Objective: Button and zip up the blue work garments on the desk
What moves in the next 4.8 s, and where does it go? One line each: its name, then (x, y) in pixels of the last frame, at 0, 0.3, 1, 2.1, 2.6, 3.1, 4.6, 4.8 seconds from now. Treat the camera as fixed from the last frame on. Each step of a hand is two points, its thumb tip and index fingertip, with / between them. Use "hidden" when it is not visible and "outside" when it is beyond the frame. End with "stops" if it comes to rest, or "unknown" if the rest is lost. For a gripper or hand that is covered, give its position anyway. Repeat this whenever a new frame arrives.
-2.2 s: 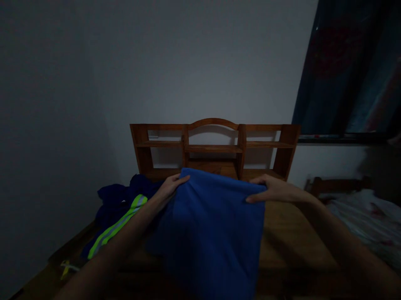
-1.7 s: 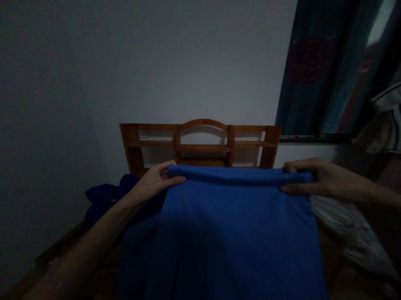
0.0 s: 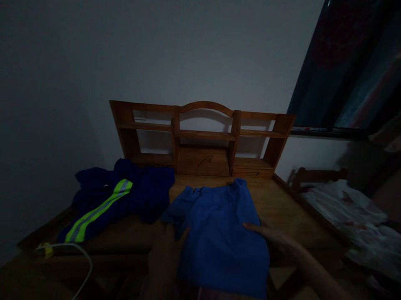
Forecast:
light blue work shirt: (219, 235) (221, 238) (216, 237) hidden (290, 181) (298, 208) (276, 209) (276, 209)
left hand: (184, 226)/(176, 229) (189, 203)/(192, 195) (164, 265)/(167, 241) unknown

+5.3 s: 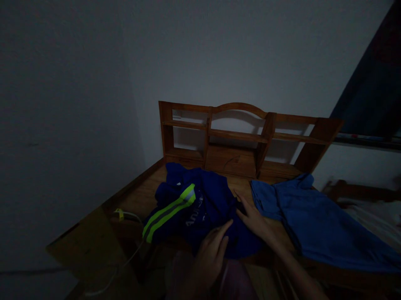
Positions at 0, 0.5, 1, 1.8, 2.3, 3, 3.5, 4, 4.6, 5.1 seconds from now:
dark blue jacket with reflective stripes: (197, 210) (209, 218) (228, 221) (242, 221) (251, 221) (246, 190) (223, 206) (233, 203) (242, 205) (237, 219)
left hand: (226, 238)/(233, 223) (185, 209)/(175, 201) (165, 212)/(165, 207) unknown
right hand: (239, 209)/(238, 189) (250, 222)/(248, 222) (320, 222)/(320, 225) unknown

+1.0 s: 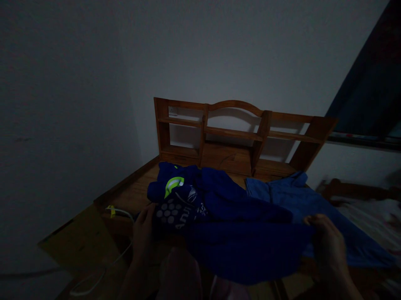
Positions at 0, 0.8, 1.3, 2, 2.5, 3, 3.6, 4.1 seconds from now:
dark blue jacket with reflective stripes: (219, 218) (233, 218) (242, 218) (238, 188) (217, 204) (226, 201) (235, 203) (229, 216)

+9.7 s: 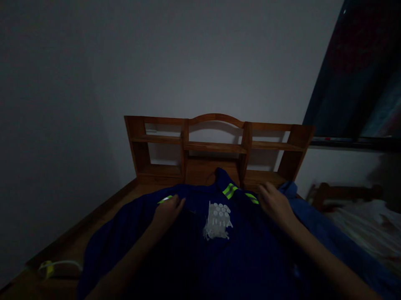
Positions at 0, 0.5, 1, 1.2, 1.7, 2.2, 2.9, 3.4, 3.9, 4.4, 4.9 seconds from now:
dark blue jacket with reflective stripes: (213, 242) (215, 242) (208, 229) (207, 230) (206, 234) (207, 239) stops
left hand: (182, 201)/(178, 202) (202, 189)/(198, 183) (205, 201)/(203, 191) (209, 210)/(205, 200) (204, 200)/(206, 200) (207, 204)/(204, 201) (205, 198)/(206, 197) (207, 197)/(208, 196) (210, 200)/(206, 200) stops
right hand: (260, 196)/(257, 191) (232, 202)/(232, 197) (209, 207)/(209, 203) (214, 208)/(213, 202) (211, 210)/(209, 203) (212, 205)/(211, 201) (210, 199)/(205, 195) (213, 197)/(211, 196) (211, 202)/(209, 201) stops

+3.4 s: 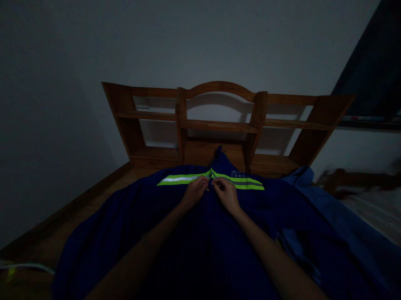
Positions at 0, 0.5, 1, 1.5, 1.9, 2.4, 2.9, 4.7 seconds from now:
left hand: (208, 184)/(210, 183) (212, 187)/(207, 187) (208, 188)/(205, 188) (209, 186)/(206, 186) (210, 187)/(205, 188) (210, 188)/(205, 187) (209, 187)/(206, 182) (146, 171)/(143, 170)
right hand: (215, 184)/(212, 183) (213, 189)/(210, 188) (213, 189)/(211, 187) (213, 189)/(212, 186) (213, 189)/(212, 187) (213, 187)/(212, 186) (213, 188)/(213, 186) (305, 176)/(307, 176)

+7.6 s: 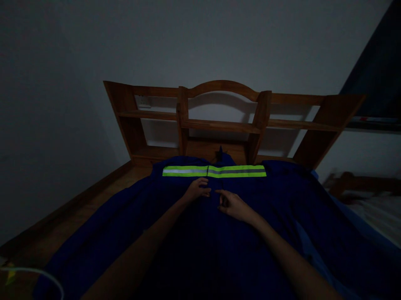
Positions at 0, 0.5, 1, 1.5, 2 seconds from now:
left hand: (214, 189)/(210, 181) (214, 193)/(211, 176) (215, 196)/(211, 175) (213, 196)/(213, 188) (209, 203)/(209, 202)
right hand: (220, 208)/(216, 192) (222, 218)/(214, 208) (225, 213)/(217, 205) (223, 206)/(215, 201) (218, 202)/(213, 200)

